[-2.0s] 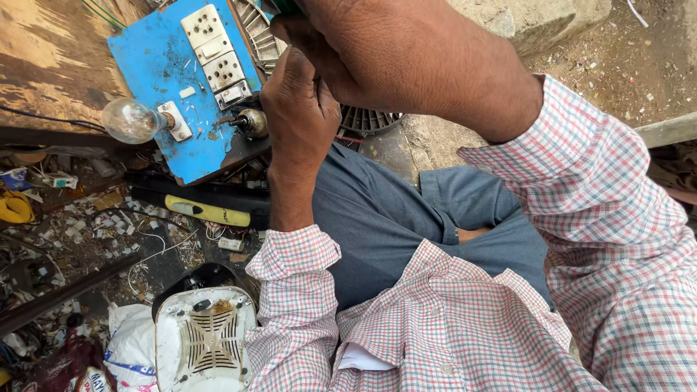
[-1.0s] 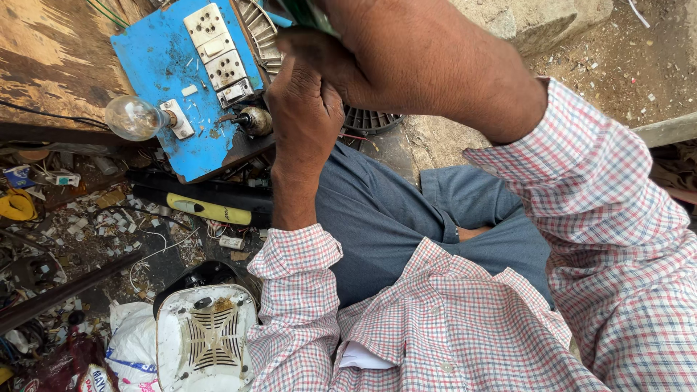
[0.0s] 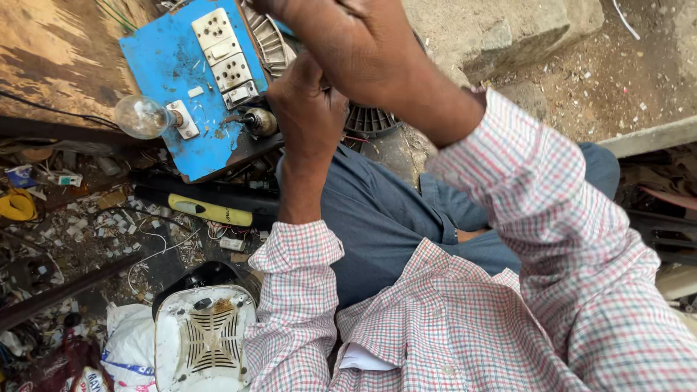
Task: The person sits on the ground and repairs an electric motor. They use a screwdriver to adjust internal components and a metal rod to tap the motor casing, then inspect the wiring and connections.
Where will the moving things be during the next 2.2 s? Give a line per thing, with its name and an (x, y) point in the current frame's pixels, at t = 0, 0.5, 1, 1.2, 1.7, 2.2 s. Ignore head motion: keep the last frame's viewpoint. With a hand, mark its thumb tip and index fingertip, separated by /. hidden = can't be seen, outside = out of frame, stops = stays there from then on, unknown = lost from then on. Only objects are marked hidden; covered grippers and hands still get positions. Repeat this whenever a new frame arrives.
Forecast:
green-handled screwdriver: (324, 43) (328, 55) (335, 65) (322, 38) (322, 71) (321, 69)
electric motor with wires: hidden (366, 95) (370, 97) (369, 77) (367, 40) (373, 42)
left hand: (349, 58)/(337, 55) (348, 61)/(343, 54) (354, 71)/(345, 62) (339, 79)/(333, 74) (335, 80)/(337, 83) (335, 76)/(339, 77)
right hand: (283, 19)/(280, 29) (270, 33)/(266, 26) (282, 37)/(258, 21) (283, 59)/(276, 51) (348, 85)/(367, 80) (351, 80)/(363, 72)

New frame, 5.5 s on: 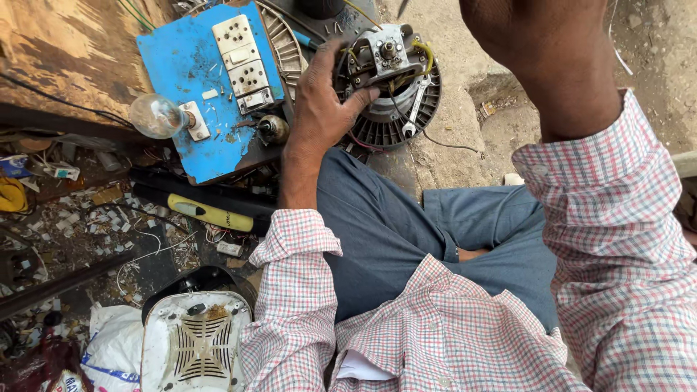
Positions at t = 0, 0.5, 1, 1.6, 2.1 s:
green-handled screwdriver: hidden hidden hidden (512, 145) (538, 70)
electric motor with wires: (387, 63) (391, 79) (391, 78) (384, 106) (388, 83)
left hand: (381, 96)/(348, 30) (417, 107)/(363, 77) (393, 130)/(378, 113) (389, 122)/(382, 114) (338, 106)/(326, 86)

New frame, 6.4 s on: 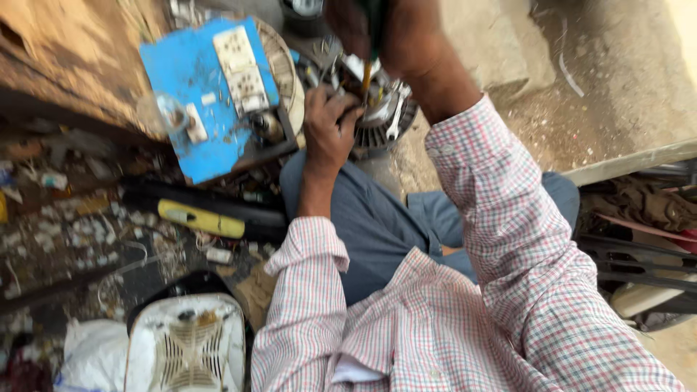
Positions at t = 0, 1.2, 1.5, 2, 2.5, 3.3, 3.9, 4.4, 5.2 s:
green-handled screwdriver: (370, 52) (366, 54) (355, 60) (368, 72) (356, 57) (359, 56) (371, 68) (380, 65) (366, 35)
electric motor with wires: (365, 89) (367, 97) (365, 107) (367, 101) (364, 104) (360, 106) (366, 104) (370, 100) (360, 102)
left hand: (360, 109)/(354, 102) (359, 108)/(356, 95) (365, 107)/(356, 95) (364, 106)/(355, 95) (368, 108)/(356, 97) (367, 104)/(355, 97) (366, 106)/(357, 97) (364, 101)/(346, 84) (367, 90)/(362, 71)
right hand: outside/(371, 34) outside/(344, 45) outside/(331, 44) outside/(355, 54) outside/(334, 38) outside (319, 19)/(339, 74) (353, 3)/(342, 39) (315, 15)/(329, 43)

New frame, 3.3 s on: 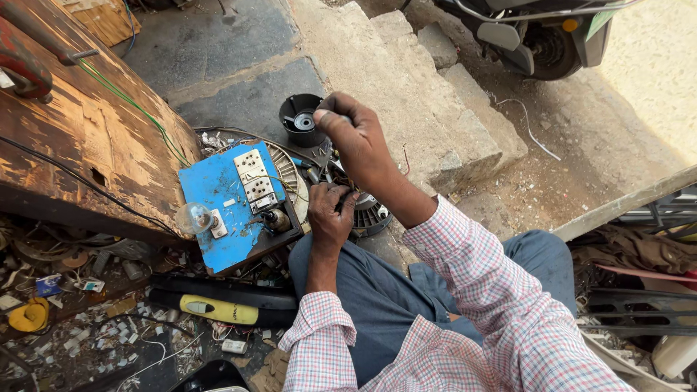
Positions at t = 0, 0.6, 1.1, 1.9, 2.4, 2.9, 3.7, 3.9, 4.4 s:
green-handled screwdriver: (342, 163) (350, 171) (355, 169) (341, 152) (288, 135) (297, 125) (301, 123) (301, 116) (306, 117)
electric motor with wires: (353, 196) (358, 193) (358, 191) (350, 193) (345, 195) (346, 190) (349, 189) (348, 185) (333, 184)
left hand: (358, 194)/(348, 189) (358, 195)/(350, 189) (353, 192)/(337, 181) (354, 184)/(348, 171) (306, 164)/(304, 156) (313, 156)/(308, 155) (317, 153)/(309, 142) (319, 159)/(311, 154) (346, 190)/(318, 168)
right hand: (320, 117)/(319, 127) (309, 145)/(328, 177) (330, 135)/(327, 155) (305, 146)/(317, 159) (281, 148)/(270, 105) (297, 131)/(279, 94) (295, 135)/(282, 90) (294, 127)/(284, 84) (291, 75)/(296, 107)

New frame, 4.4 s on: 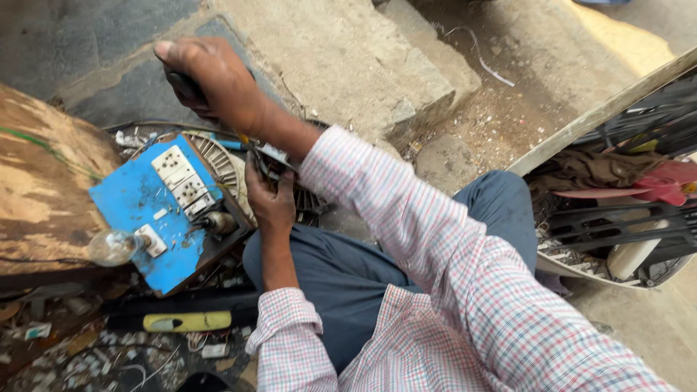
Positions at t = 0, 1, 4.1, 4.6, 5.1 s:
green-handled screwdriver: (207, 105) (220, 117) hidden (225, 124) (317, 140)
electric motor with wires: (274, 166) (289, 152) (287, 157) (285, 159) (293, 142)
left hand: (290, 169)/(254, 151) (253, 150)/(239, 133) (258, 135)/(243, 131) (259, 136)/(245, 134) (273, 153)/(262, 145)
right hand: (168, 55)/(190, 93) (169, 42)/(205, 107) unknown

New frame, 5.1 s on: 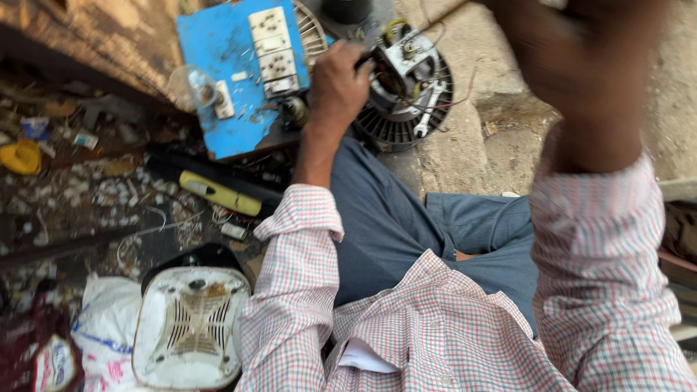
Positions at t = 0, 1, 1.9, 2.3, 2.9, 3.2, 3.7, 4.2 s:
green-handled screwdriver: (448, 66) (569, 162) (444, 58) (428, 53) (407, 47) (433, 51) (418, 55) (414, 51)
electric motor with wires: (401, 61) (406, 60) (402, 73) (406, 88) (403, 84) (394, 77) (392, 101) (391, 92)
left hand: (374, 64)/(367, 49) (378, 53)/(369, 51) (386, 100)/(387, 87) (393, 94)/(393, 87) (389, 98)/(389, 92) (392, 106)/(386, 90) stops

